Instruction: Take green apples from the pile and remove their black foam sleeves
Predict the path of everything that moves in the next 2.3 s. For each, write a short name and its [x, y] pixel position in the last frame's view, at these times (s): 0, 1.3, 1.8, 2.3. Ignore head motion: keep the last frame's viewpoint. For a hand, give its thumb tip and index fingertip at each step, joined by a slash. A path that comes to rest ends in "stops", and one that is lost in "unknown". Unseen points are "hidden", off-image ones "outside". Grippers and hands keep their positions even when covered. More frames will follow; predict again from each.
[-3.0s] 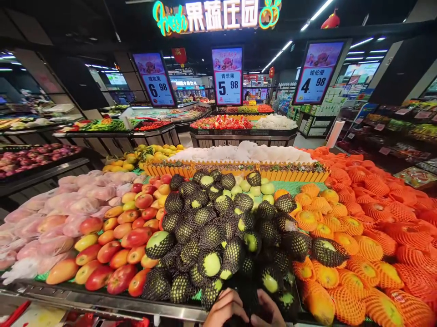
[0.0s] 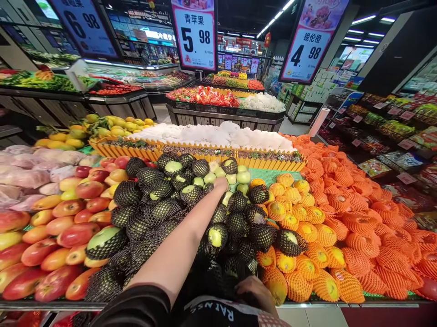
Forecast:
black foam net sleeve: [249, 298] [244, 271] [214, 297] outside
green apple: hidden [196, 294] [194, 319] outside
left hand: [230, 188]/[226, 187] [188, 311]/[213, 262] outside/[211, 284] outside/[161, 293]
right hand: [238, 296]/[234, 298] [252, 265]/[257, 263] unknown

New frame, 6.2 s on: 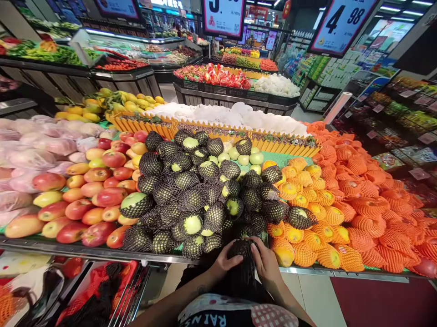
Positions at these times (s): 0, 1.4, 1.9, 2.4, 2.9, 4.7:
black foam net sleeve: [244, 256] [205, 252] [235, 256] [261, 256] [268, 172] [272, 174]
green apple: [242, 253] [205, 251] [236, 255] [261, 255] [268, 172] [272, 174]
left hand: [242, 257]/[244, 244] [185, 244]/[201, 239] [223, 243]/[238, 245] [249, 250]/[259, 247] [223, 242]/[229, 242] unknown
right hand: [251, 245]/[244, 241] [209, 245]/[207, 261] [238, 273]/[243, 256] [255, 270]/[264, 244] [254, 175]/[268, 163] [155, 257]/[156, 268]

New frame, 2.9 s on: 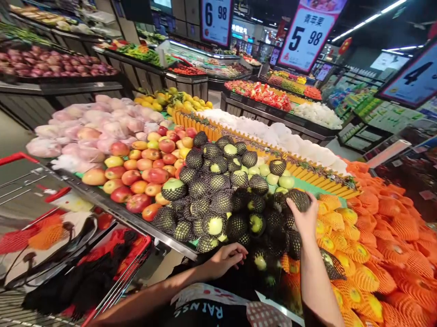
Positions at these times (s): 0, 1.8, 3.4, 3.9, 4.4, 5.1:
black foam net sleeve: hidden hidden hidden hidden [121, 237] [251, 311]
right hand: [288, 200]/[304, 193] [180, 244]/[178, 254] [176, 249]/[174, 255] [176, 244]/[175, 250] [187, 262]/[186, 263] [242, 319]/[239, 286]

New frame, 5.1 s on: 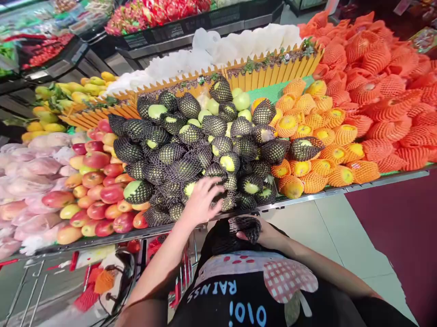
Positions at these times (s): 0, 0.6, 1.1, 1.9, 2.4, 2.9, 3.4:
black foam net sleeve: [244, 227] [266, 219] [257, 204] [205, 225] [201, 222] [175, 229] [168, 218]
left hand: [220, 202]/[225, 194] [212, 185]/[219, 167] [255, 221]/[248, 200] [199, 229]/[199, 224] [198, 225]/[199, 217] [174, 212]/[173, 211] [165, 217]/[165, 216]
right hand: [236, 237]/[229, 218] [258, 228]/[251, 214] [255, 209]/[249, 206] [201, 244]/[194, 222] [189, 232]/[195, 206] [186, 243]/[186, 219] [161, 228]/[177, 223]

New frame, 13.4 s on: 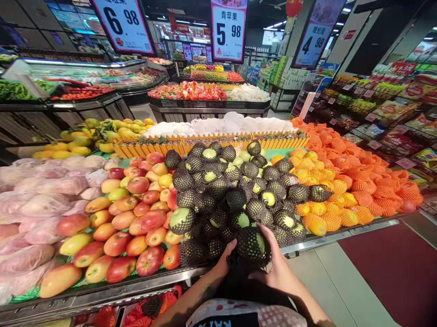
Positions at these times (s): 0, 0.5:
black foam net sleeve: [251, 250] [268, 245]
green apple: [253, 246] [271, 244]
left hand: [239, 241]/[245, 242] [262, 252]/[259, 242]
right hand: [254, 269]/[258, 227] [264, 260]/[277, 222]

